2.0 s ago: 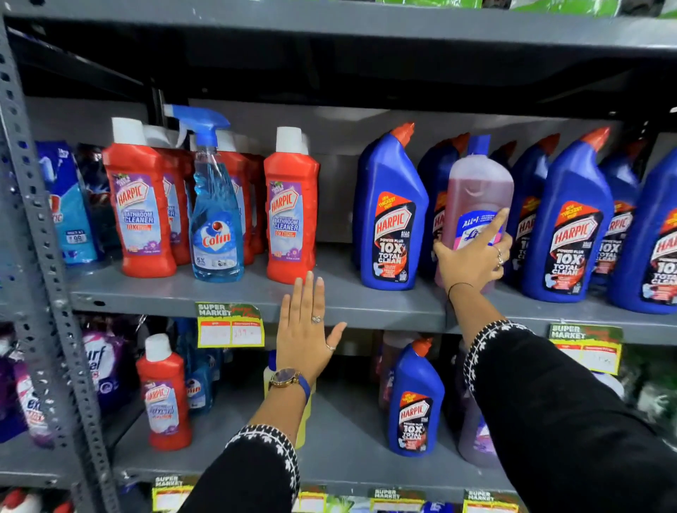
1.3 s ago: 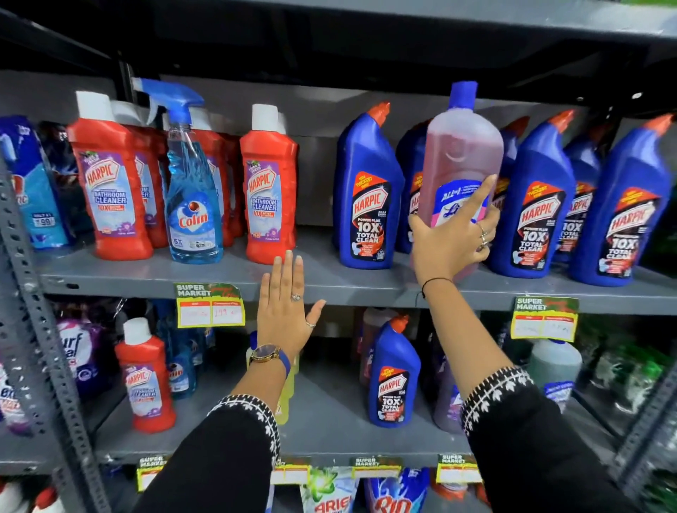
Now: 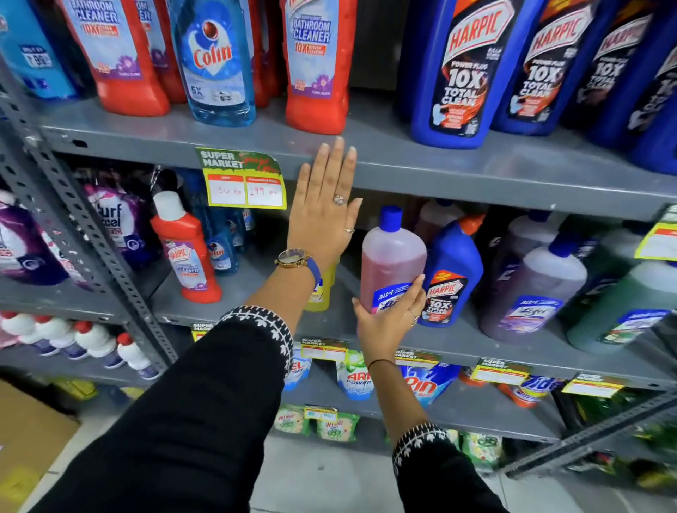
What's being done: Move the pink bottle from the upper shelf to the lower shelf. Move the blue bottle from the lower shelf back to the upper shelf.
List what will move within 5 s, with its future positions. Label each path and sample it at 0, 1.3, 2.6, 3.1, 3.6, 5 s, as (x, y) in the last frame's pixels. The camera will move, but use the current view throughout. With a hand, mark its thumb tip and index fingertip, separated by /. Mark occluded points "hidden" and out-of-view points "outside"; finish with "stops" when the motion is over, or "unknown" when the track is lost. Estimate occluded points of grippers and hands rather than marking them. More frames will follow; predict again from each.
blue Harpic toilet cleaner bottle: (450, 274) (450, 274) (446, 291) (573, 195) outside outside
right hand: (352, 296)/(418, 273) (348, 285)/(408, 275) (435, 255)/(476, 252) (571, 84)/(657, 102) outside (520, 113)/outside

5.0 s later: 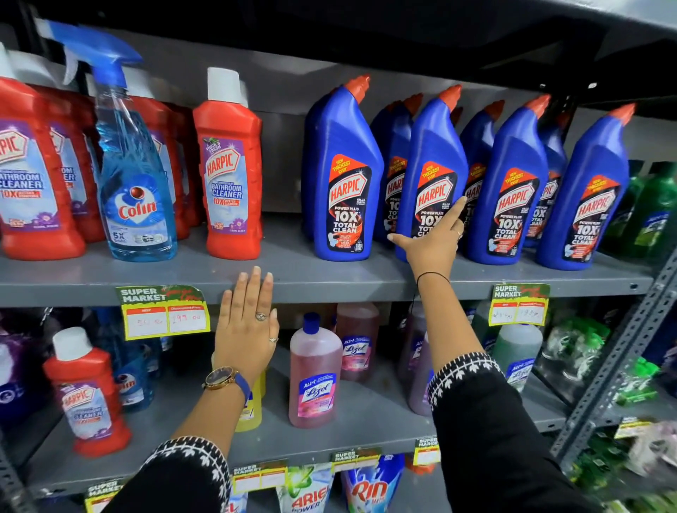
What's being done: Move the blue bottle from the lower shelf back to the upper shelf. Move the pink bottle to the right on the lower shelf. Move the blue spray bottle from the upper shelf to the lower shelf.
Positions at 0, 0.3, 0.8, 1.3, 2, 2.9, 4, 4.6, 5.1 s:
pink Lizol bottle: (314, 372) (314, 372) (314, 372) (318, 361) (362, 356) (364, 365) stops
blue Colin spray bottle: (131, 159) (131, 159) (131, 159) (131, 159) (131, 159) (131, 159) (107, 150) (37, 141) outside
left hand: (271, 305)/(265, 269) (269, 308)/(265, 268) (270, 309)/(265, 269) (271, 307)/(265, 271) (270, 307)/(264, 271) (53, 325)/(5, 276) outside outside outside
right hand: (388, 234)/(464, 201) (394, 234)/(473, 205) (271, 349)/(332, 315) (298, 350)/(332, 321) (341, 348)/(374, 324) (228, 399)/(267, 362) (89, 172)/(154, 153) (53, 160)/(120, 140) outside

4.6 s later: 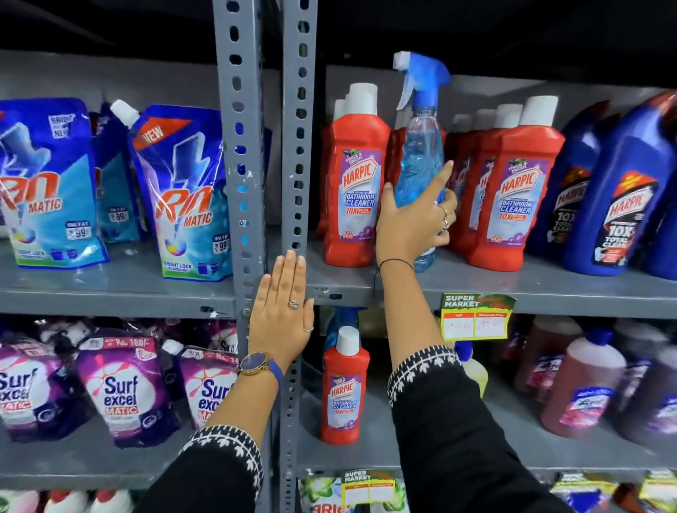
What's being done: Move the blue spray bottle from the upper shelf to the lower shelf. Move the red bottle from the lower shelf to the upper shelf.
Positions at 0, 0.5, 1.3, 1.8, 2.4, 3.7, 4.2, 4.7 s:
blue Colin spray bottle: (418, 167) (424, 189) (398, 392) (398, 370) (393, 378) stops
red Harpic bathroom cleaner bottle: (344, 388) (344, 388) (344, 388) (344, 388) (344, 383) (399, 229) (423, 182) (428, 182)
right hand: (391, 182)/(455, 164) (375, 214)/(458, 191) (374, 399)/(411, 381) (379, 378)/(420, 371) (309, 384)/(360, 359) (355, 217)/(437, 185) (382, 163)/(445, 150) (398, 175)/(469, 153)

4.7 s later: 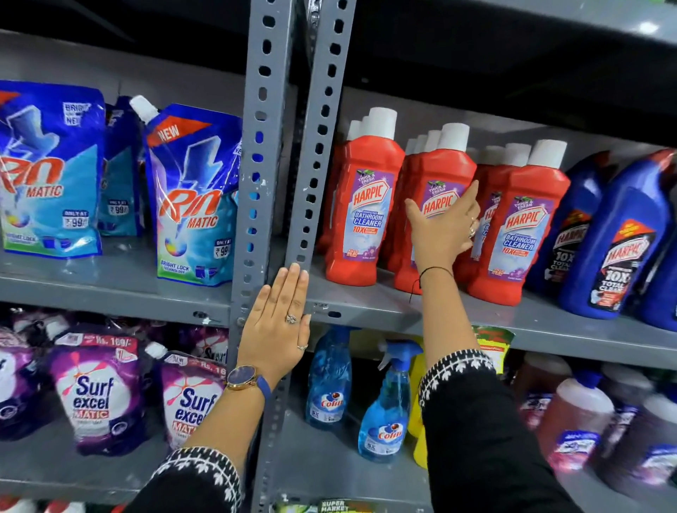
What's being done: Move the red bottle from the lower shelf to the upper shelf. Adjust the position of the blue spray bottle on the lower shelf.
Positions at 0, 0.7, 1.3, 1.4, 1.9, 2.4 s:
blue Colin spray bottle: (388, 404) (388, 404) (388, 404) (383, 403) (338, 404) (331, 416)
right hand: (407, 200)/(478, 186) (404, 247)/(471, 236) (362, 369)/(412, 363) (364, 382)/(403, 371) (331, 383)/(355, 371) (320, 397)/(347, 380)

